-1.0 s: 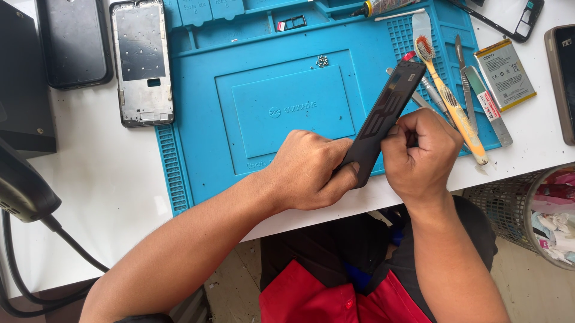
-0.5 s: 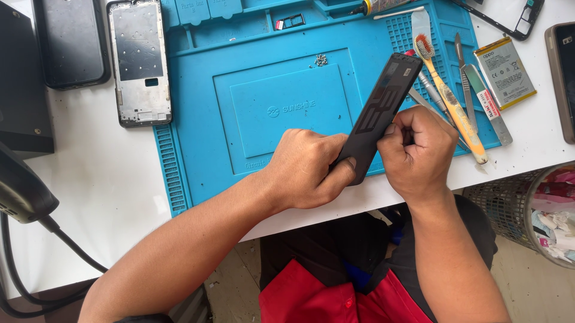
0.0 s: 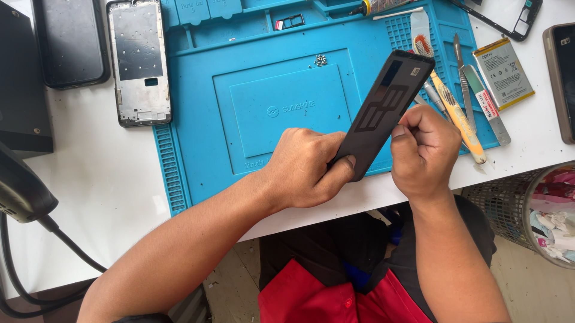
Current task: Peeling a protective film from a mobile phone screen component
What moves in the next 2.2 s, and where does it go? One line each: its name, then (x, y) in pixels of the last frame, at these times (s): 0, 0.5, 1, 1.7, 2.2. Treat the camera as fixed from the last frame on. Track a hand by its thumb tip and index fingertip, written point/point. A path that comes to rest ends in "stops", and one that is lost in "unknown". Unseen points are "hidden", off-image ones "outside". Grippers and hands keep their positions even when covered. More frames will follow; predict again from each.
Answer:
black phone screen panel: (382, 115) (368, 100) (378, 106) (376, 103) (382, 108)
right hand: (402, 128)/(400, 136) (396, 135)/(394, 150) (386, 134)/(384, 147) (387, 135)/(377, 145) (404, 136)/(393, 144)

